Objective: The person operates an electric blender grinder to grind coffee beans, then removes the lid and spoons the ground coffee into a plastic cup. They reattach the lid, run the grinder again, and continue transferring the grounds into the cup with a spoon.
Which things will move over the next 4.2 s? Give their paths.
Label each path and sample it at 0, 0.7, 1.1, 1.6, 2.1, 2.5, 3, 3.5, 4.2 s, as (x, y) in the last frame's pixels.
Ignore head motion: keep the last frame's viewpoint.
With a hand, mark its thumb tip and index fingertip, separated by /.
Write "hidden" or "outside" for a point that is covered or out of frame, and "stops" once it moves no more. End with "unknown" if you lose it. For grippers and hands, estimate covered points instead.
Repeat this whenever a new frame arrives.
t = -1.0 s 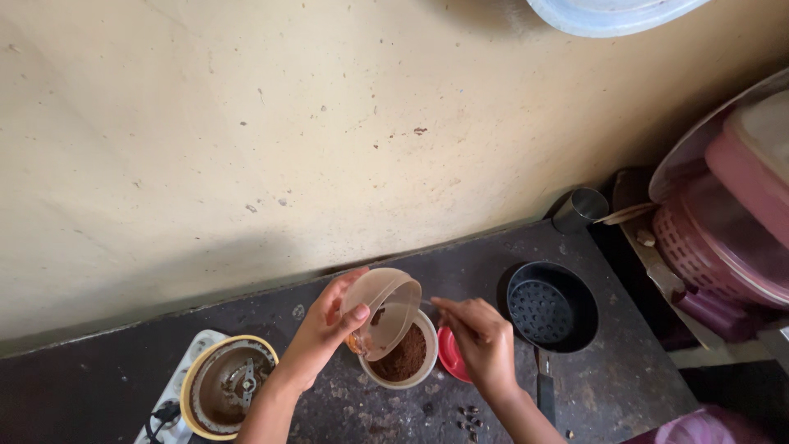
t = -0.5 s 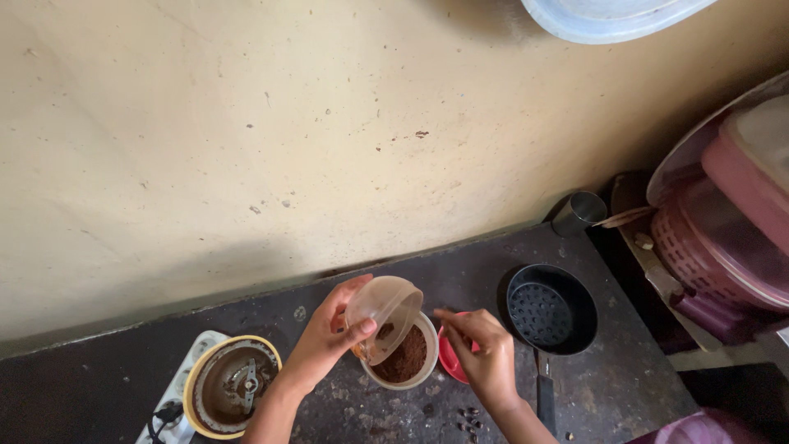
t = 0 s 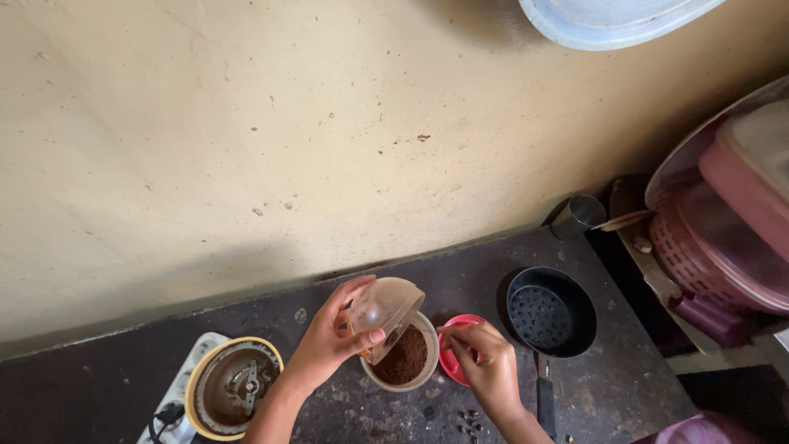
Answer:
clear plastic grinder lid: (385, 317) (381, 312) (385, 312) (385, 312) (387, 315) (379, 309) (378, 308) (380, 300) (382, 303)
small metal spoon: (433, 329) (433, 322) (423, 340) (423, 331) (426, 309) (418, 336) (415, 321) stops
left hand: (379, 338)/(371, 280) (377, 334)/(370, 277) (374, 347)/(374, 277) (363, 344)/(375, 276) (361, 343)/(376, 276) (347, 337)/(366, 273) (345, 335)/(365, 273) (348, 315)/(360, 265) (349, 309)/(363, 269)
right hand: (450, 339)/(443, 325) (453, 335)/(447, 320) (448, 348)/(441, 337) (442, 341)/(434, 326) (444, 321)/(438, 305) (448, 347)/(441, 335) (438, 333)/(430, 320) (452, 333)/(440, 327) (448, 330)/(440, 323)

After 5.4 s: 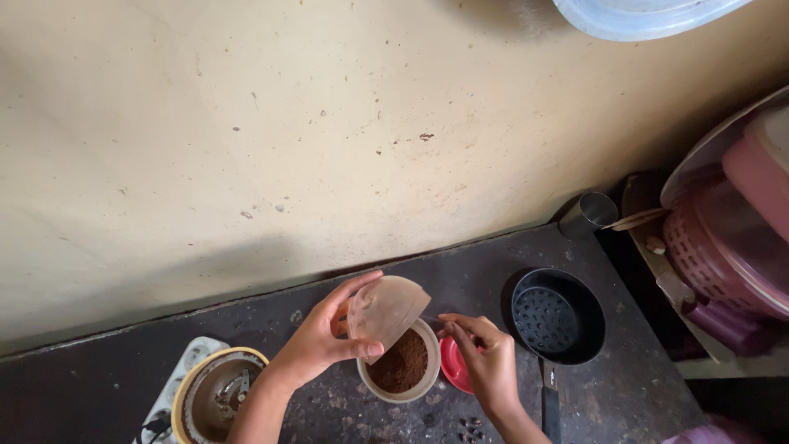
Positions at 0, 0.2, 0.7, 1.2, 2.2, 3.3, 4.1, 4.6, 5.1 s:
clear plastic grinder lid: (386, 316) (380, 315) (319, 331) (217, 359) (186, 398) (231, 392) stops
small metal spoon: (435, 333) (423, 334) (404, 349) stops
left hand: (375, 351)/(377, 277) (371, 350)/(369, 276) (325, 369)/(297, 298) (146, 390)/(168, 333) (237, 442)/(135, 371) outside/(237, 338) outside/(256, 347) (268, 419)/(244, 330) (373, 380)/(343, 322)
right hand: (451, 329)/(444, 319) (452, 335)/(444, 326) (417, 351)/(419, 346) (328, 412)/(330, 324) (220, 429)/(227, 385) (468, 321)/(455, 301) (458, 322)/(446, 302) (476, 328)/(458, 309) (421, 370)/(432, 317)

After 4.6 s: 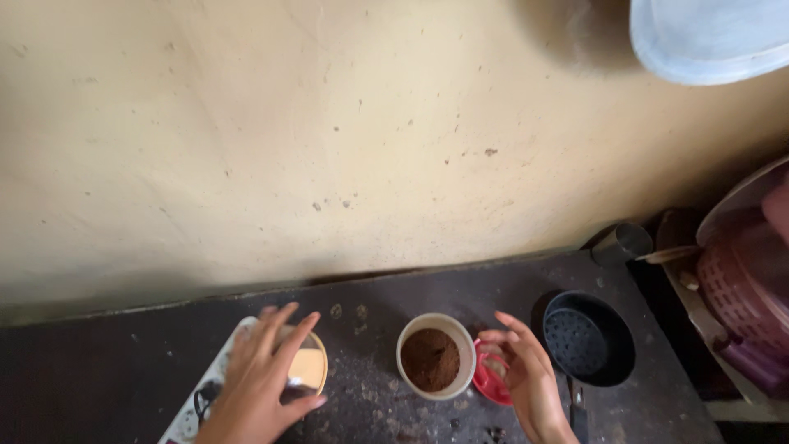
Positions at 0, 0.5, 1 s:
left hand: (322, 397)/(311, 312) (416, 375)/(392, 318) (425, 374)/(391, 318)
right hand: (517, 337)/(499, 319) (461, 371)/(476, 323) (452, 377)/(464, 320)

